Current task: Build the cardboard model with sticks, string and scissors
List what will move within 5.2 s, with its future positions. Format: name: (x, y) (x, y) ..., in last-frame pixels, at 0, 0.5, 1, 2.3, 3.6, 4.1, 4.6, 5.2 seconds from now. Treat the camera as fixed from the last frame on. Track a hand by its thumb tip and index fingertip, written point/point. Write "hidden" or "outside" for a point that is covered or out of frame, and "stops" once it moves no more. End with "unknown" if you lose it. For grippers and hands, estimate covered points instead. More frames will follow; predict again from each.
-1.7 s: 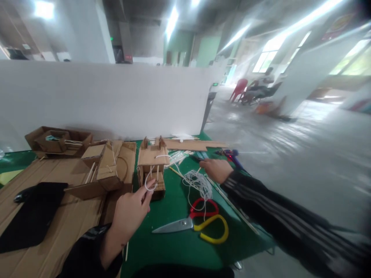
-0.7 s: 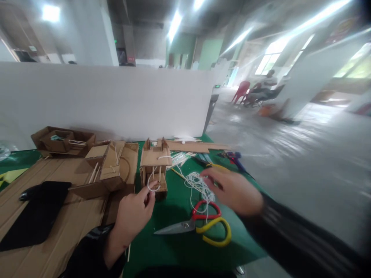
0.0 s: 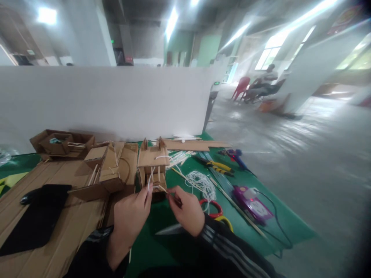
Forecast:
left hand: (150, 190)/(148, 185) (148, 189)/(146, 186) (149, 190)/(147, 184) (155, 186)/(157, 183) (153, 187)/(156, 185) (151, 191)/(154, 192) (152, 194)/(155, 195) (152, 192)/(154, 191)

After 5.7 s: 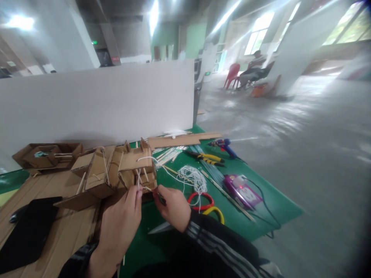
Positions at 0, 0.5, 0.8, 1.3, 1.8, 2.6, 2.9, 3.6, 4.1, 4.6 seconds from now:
right hand: (156, 194)/(156, 198) (157, 194)/(155, 195) (156, 195)/(153, 194) (156, 192)/(155, 195) (157, 191)/(153, 189) (156, 194)/(152, 194) (156, 196)/(151, 194) (159, 189)/(156, 191) (158, 195)/(156, 194) (156, 193)/(156, 196)

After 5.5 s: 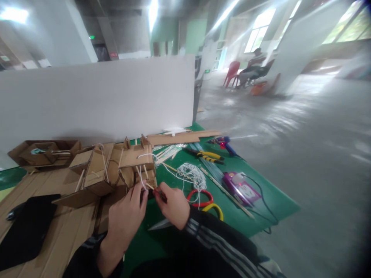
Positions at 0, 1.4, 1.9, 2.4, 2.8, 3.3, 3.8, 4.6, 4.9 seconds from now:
left hand: (144, 191)/(143, 183) (146, 193)/(143, 183) (145, 196)/(144, 188) stops

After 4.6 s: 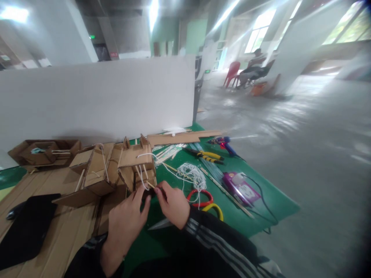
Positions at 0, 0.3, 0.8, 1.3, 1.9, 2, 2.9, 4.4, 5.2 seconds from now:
short wooden stick: (151, 185) (152, 185) (157, 180) (153, 185) (153, 185) (154, 184) (154, 185) (154, 186) (159, 179)
left hand: (146, 197)/(145, 186) (147, 196)/(146, 185) (147, 196)/(146, 187) (146, 196)/(143, 184) (146, 196)/(142, 184) (147, 196)/(142, 183) (148, 197)/(145, 182) (146, 187)/(147, 190) (113, 234)/(113, 229)
right hand: (157, 188)/(156, 191) (158, 186)/(157, 190) (164, 182)/(161, 186) (160, 187)/(158, 191) (160, 186)/(159, 192) (161, 185)/(159, 190) (161, 184)/(159, 189) (162, 181)/(161, 191) (167, 179)/(164, 183)

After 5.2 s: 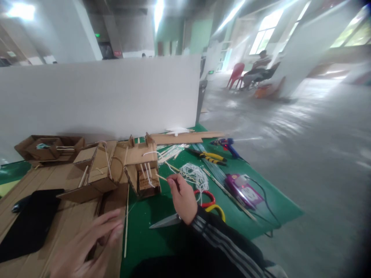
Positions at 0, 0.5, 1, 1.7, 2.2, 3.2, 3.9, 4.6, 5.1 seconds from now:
short wooden stick: (162, 178) (156, 195) (145, 239) (150, 207) (145, 221) (153, 211) (153, 209) (151, 215) (151, 210)
right hand: (171, 178)/(168, 182) (165, 198)/(162, 195) (156, 232)/(152, 239) (159, 208)/(156, 211) (156, 217)/(153, 222) (159, 210)/(156, 214) (161, 205)/(158, 210) (156, 209)/(157, 222) (159, 205)/(160, 218)

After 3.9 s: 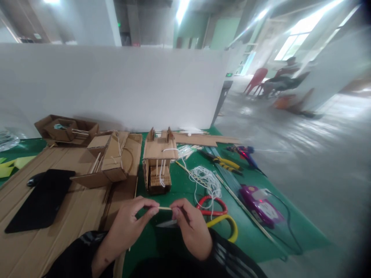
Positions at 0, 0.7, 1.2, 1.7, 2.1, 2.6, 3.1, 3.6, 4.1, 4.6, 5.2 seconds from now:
short wooden stick: (165, 208) (162, 215) (162, 209) (162, 212) (159, 210) (158, 199) (160, 198) (160, 198) (157, 205) (159, 204) (162, 198)
left hand: (157, 207)/(158, 208) (161, 214)/(154, 219) (155, 212)/(155, 202) (158, 211)/(156, 217) (148, 201)/(155, 204) (142, 194)/(149, 189) (144, 194)/(150, 193) (142, 194)/(146, 192) (143, 197)/(150, 193) (155, 202)/(154, 206) (143, 194)/(150, 195)
right hand: (174, 207)/(170, 210) (169, 210)/(168, 223) (171, 206)/(170, 219) (168, 209)/(166, 220) (165, 208)/(163, 216) (164, 202)/(161, 205) (165, 200)/(163, 205) (167, 200)/(164, 204) (165, 205)/(161, 208) (165, 206)/(161, 207) (168, 199)/(166, 204)

